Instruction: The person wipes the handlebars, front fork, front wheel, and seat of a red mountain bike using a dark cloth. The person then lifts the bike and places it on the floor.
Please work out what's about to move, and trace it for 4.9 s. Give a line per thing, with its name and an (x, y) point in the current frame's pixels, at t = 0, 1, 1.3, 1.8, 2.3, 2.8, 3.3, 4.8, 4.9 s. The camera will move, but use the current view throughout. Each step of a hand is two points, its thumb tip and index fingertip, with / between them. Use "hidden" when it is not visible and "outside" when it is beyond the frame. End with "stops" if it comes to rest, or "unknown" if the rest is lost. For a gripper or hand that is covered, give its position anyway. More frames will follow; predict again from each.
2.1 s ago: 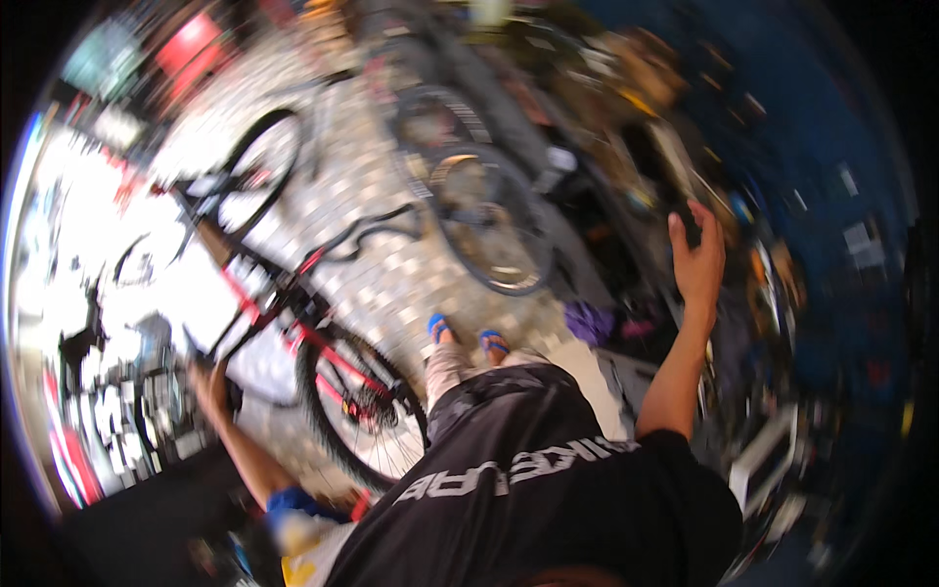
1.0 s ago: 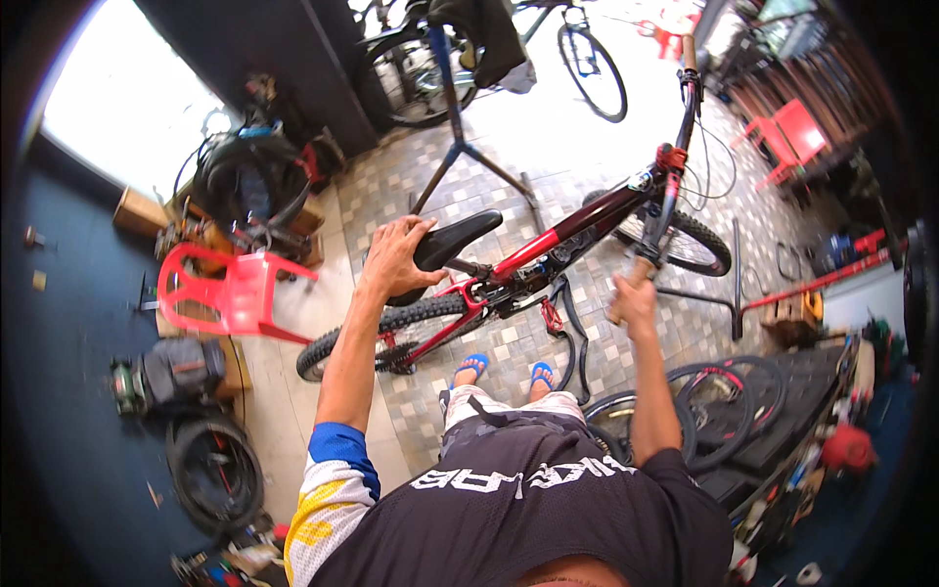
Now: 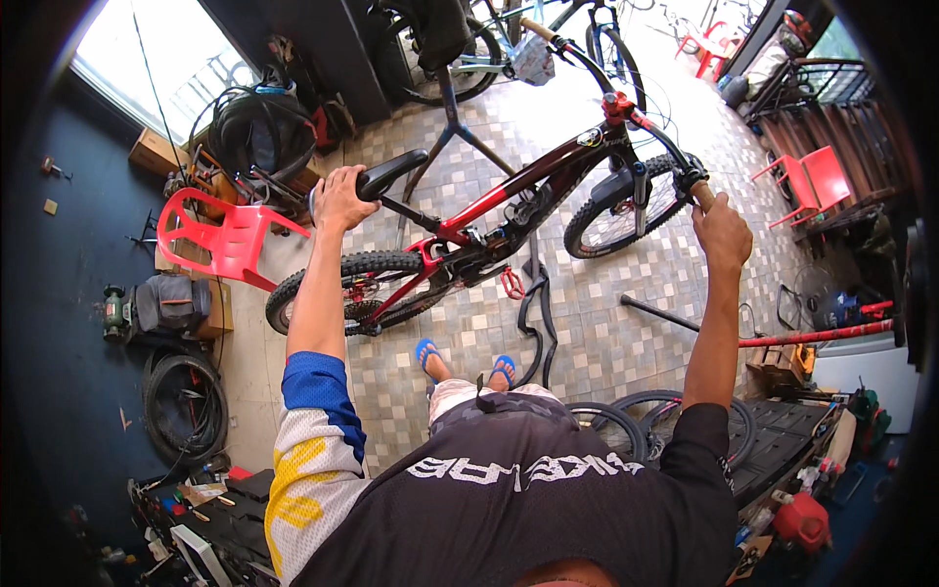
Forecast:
red mountain bike: (491, 217) (492, 216) (493, 234) (511, 257) (523, 245) (523, 253) (523, 249) (501, 190) (501, 187)
left hand: (375, 205)/(361, 167) (375, 210)/(356, 172) (430, 201)/(406, 187) (561, 339)/(556, 332) (520, 285)/(497, 273) (563, 292)/(543, 288) (542, 317)/(526, 299) (433, 383)/(427, 389) (433, 375)/(428, 381)
right hand: (699, 206)/(719, 210) (702, 221)/(718, 217) (731, 266)/(748, 258) (736, 327)/(748, 314) (729, 313)/(740, 305) (731, 325)/(742, 317) (718, 326)/(732, 320) (645, 109)/(642, 107) (646, 111)/(642, 107)

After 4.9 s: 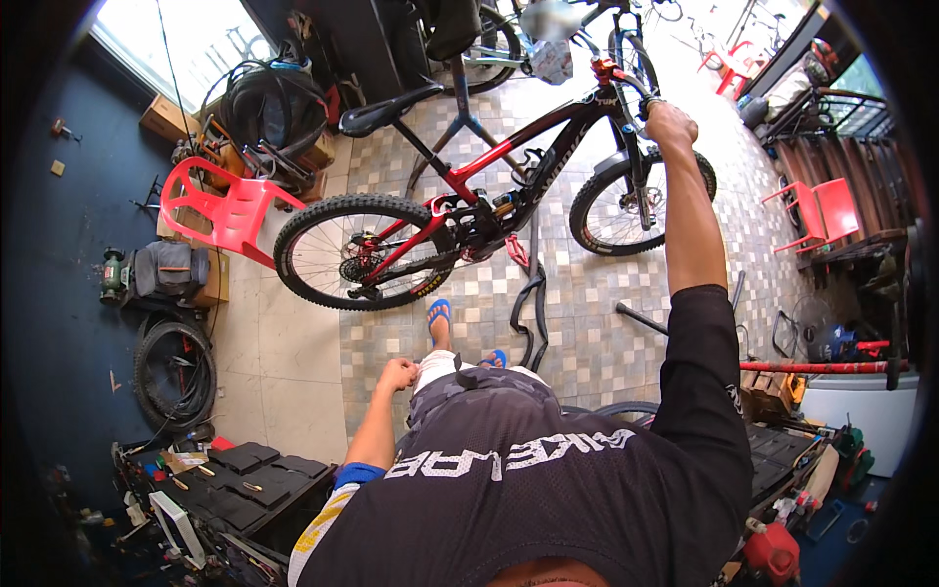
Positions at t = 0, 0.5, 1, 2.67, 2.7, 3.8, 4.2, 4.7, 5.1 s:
red mountain bike: (503, 183) (502, 189) (507, 194) (515, 183) (517, 180) outside (484, 11) (497, 24) outside
left hand: (419, 364)/(414, 369) (417, 358)/(413, 362) (418, 357)/(413, 361) (326, 178)/(356, 168) (327, 174)/(357, 165) outside outside outside outside
right hand: (659, 120)/(656, 117) (665, 128)/(661, 124) (677, 151)/(672, 142) (594, 183)/(574, 181) (597, 177)/(579, 177) (561, 27)/(554, 30) (580, 49)/(575, 50) (553, 66)/(539, 65) (688, 76)/(689, 66)

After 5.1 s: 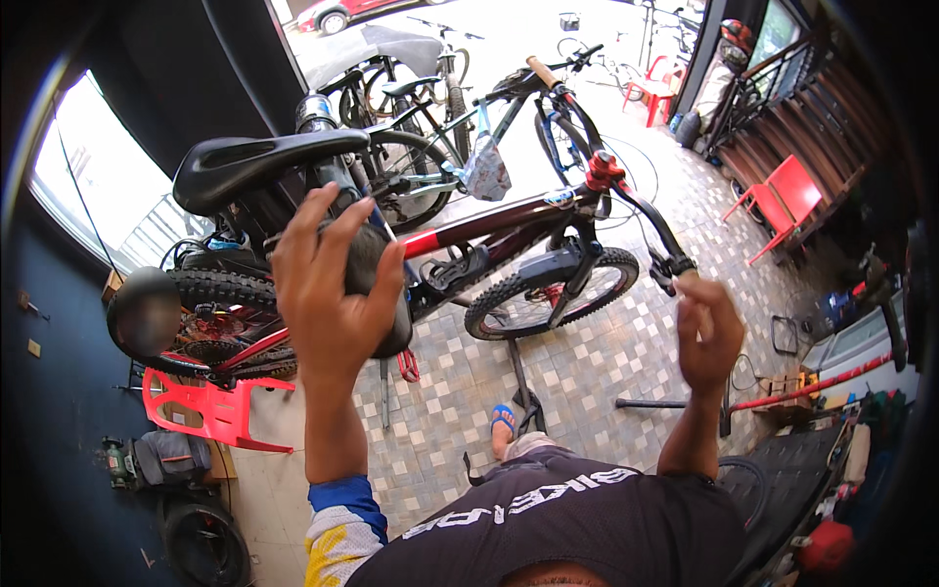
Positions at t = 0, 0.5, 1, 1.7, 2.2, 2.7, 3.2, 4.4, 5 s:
red mountain bike: (437, 257) (461, 286) (492, 245) (478, 222) (462, 227) (444, 238) (424, 254) (394, 247) (397, 227)
blue bike repair stand: (367, 213) (376, 216) (364, 212) (354, 203) (345, 205) (337, 201) (340, 212) (308, 205) (314, 193)
left hand: (385, 246)/(357, 211) (384, 224)/(363, 215) (353, 203)/(342, 214) (335, 198)/(328, 213) (295, 216)/(290, 224) (284, 204)/(272, 222) (276, 215)/(264, 237) (300, 201)/(284, 220) (312, 179)/(287, 204)
right hand: (676, 301)/(677, 284) (684, 321)/(707, 299) (692, 311)/(698, 265) (695, 254)/(690, 218) (692, 239)/(683, 208) (694, 247)/(684, 221) (689, 243)/(677, 218) (673, 257)/(662, 229) (702, 289)/(698, 260)

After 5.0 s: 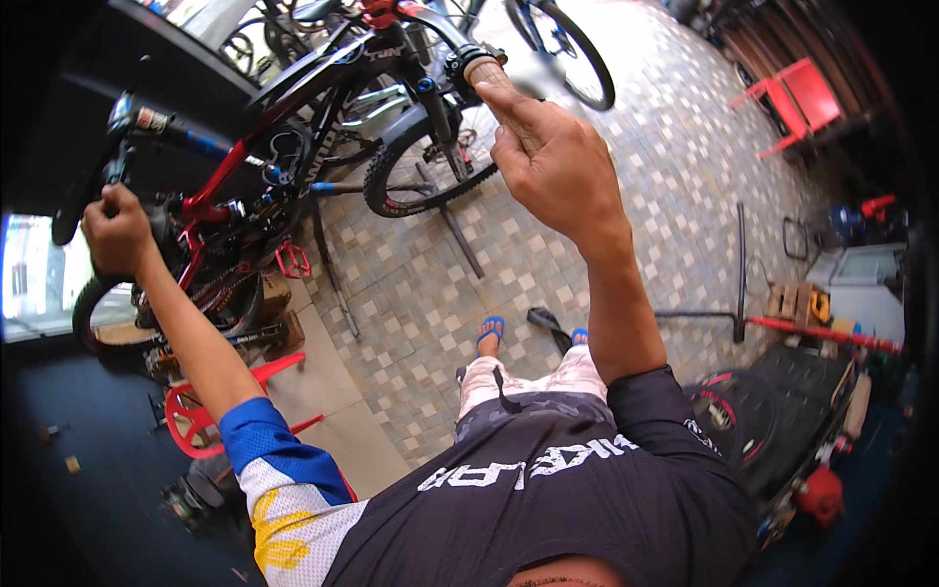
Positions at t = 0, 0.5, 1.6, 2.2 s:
red mountain bike: (264, 154) (270, 150) (456, 157) (456, 157)
black inner tube: (549, 326) hidden (553, 379) (598, 440)
blue bike repair stand: (213, 147) (206, 132) (462, 245) (462, 245)
left hand: (109, 186)/(108, 204) (159, 165)/(143, 172) (507, 402)/(506, 395) (552, 405)/(600, 389)
right hand: (502, 134)/(487, 90) (430, 182)/(471, 101) (559, 381)/(567, 379) (569, 430)/(577, 432)

